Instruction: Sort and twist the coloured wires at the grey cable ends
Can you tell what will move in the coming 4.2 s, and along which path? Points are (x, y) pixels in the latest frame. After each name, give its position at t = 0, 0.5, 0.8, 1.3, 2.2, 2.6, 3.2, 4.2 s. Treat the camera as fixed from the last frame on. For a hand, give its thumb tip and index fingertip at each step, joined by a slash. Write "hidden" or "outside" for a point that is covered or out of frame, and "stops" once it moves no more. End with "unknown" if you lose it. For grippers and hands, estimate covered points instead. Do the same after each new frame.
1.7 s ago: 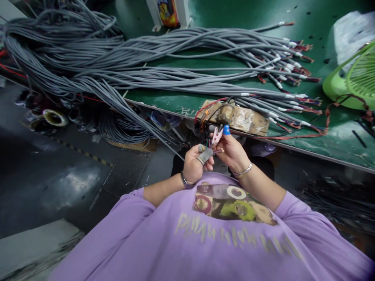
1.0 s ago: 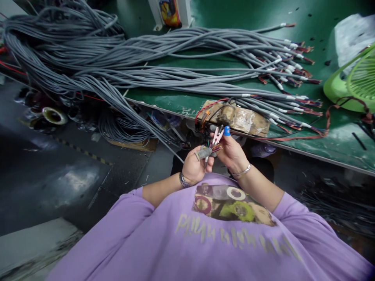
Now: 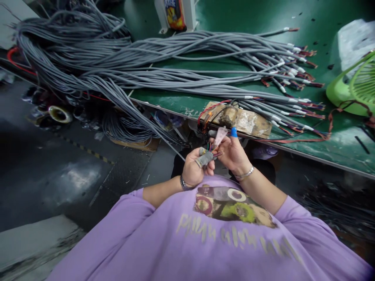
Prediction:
left hand: (212, 152)/(208, 158) (214, 155)/(210, 160) (220, 159)/(213, 165) (214, 155)/(211, 161) (214, 149)/(210, 154) (215, 151)/(210, 157) (214, 150)/(210, 155) (217, 159)/(212, 162)
right hand: (233, 124)/(217, 137) (214, 151)/(216, 152) (213, 154)/(216, 154) (214, 150)/(216, 153) (229, 123)/(218, 136) (231, 123)/(218, 134) (225, 125)/(216, 135) (214, 153)/(215, 153)

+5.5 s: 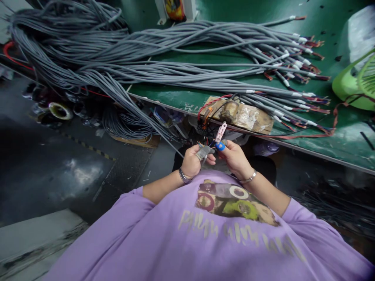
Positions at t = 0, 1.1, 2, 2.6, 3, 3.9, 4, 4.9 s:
left hand: (210, 147)/(210, 152) (212, 151)/(210, 158) (217, 147)/(213, 153) (218, 148)/(214, 154) (217, 151)/(212, 157) (218, 147)/(213, 154) (216, 148)/(211, 155) (215, 145)/(211, 151)
right hand: (216, 144)/(220, 150) (211, 147)/(214, 147) (226, 126)/(223, 136) (230, 116)/(217, 129) (229, 120)/(216, 133) (226, 120)/(218, 130) (232, 119)/(218, 132) (228, 116)/(217, 129)

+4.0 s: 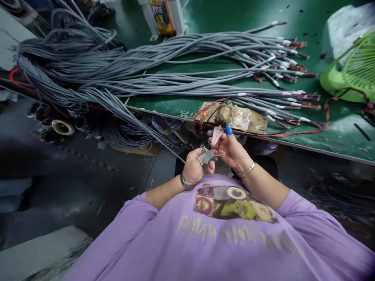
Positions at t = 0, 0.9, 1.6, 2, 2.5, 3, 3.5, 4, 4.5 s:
left hand: (213, 152)/(210, 159) (212, 149)/(210, 155) (223, 163)/(216, 168) (213, 151)/(212, 157) (221, 170)/(215, 174) (212, 157)/(211, 166) (212, 156)/(210, 164) (207, 153)/(207, 161) (210, 151)/(209, 159)
right hand: (227, 122)/(215, 136) (222, 120)/(213, 134) (210, 155)/(214, 156) (213, 154)/(213, 150) (207, 149)/(213, 148) (206, 152)/(209, 153) (206, 151)/(207, 151) (209, 146)/(213, 148) (220, 126)/(214, 138)

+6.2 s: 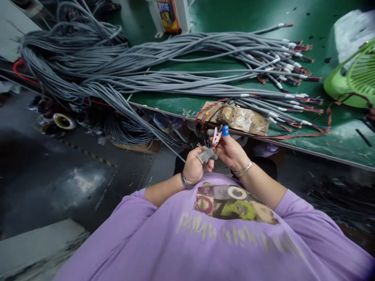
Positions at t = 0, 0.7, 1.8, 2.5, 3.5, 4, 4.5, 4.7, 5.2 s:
left hand: (213, 149)/(213, 157) (210, 150)/(209, 158) (209, 153)/(209, 157) (215, 151)/(212, 154) (209, 149)/(206, 154) (210, 151)/(206, 157) (203, 148)/(202, 154) (204, 150)/(202, 157) (207, 151)/(205, 157)
right hand: (223, 122)/(214, 135) (221, 128)/(215, 135) (223, 124)/(214, 135) (222, 125)/(215, 132) (224, 122)/(212, 135) (223, 122)/(214, 131) (214, 146)/(208, 149) (207, 148)/(208, 150) (226, 128)/(220, 138)

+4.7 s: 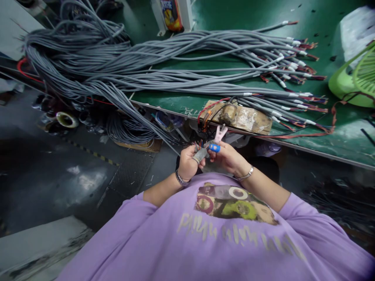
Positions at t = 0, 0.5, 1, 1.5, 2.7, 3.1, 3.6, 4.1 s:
bunch of grey cables: hidden hidden hidden hidden hidden hidden (187, 94) (188, 81)
left hand: (206, 149)/(204, 156) (209, 150)/(207, 156) (212, 145)/(210, 150) (214, 147)/(212, 153) (208, 151)/(208, 157) (214, 155)/(212, 147) (197, 92)/(199, 83) (199, 81)/(205, 65)
right hand: (209, 147)/(210, 149) (228, 127)/(222, 137) (224, 123)/(219, 134) (224, 124)/(217, 130) (232, 125)/(221, 135) (239, 137)/(235, 141) (247, 123)/(245, 123) (250, 124)/(244, 123)

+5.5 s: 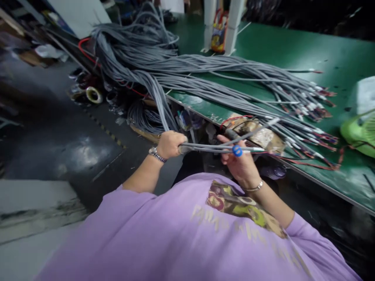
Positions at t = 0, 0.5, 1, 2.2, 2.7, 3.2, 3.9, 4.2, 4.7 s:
bunch of grey cables: (179, 144) (196, 141) (208, 145) (189, 142) (192, 146) (193, 148) (198, 143) (195, 143) (197, 146)
left hand: (192, 149)/(182, 147) (213, 162)/(218, 160) (230, 162)/(228, 163) (214, 152)/(212, 153) (228, 157)/(223, 157) (224, 166)/(216, 169) (228, 156)/(222, 162) (224, 153)/(219, 160) (229, 161)/(222, 165)
right hand: (232, 145)/(227, 140) (229, 167)/(226, 161) (238, 169)/(236, 163) (226, 163)/(223, 162) (210, 170)/(212, 171) (222, 157)/(224, 159) (229, 155)/(229, 160) (225, 153)/(225, 153) (226, 152)/(227, 156)

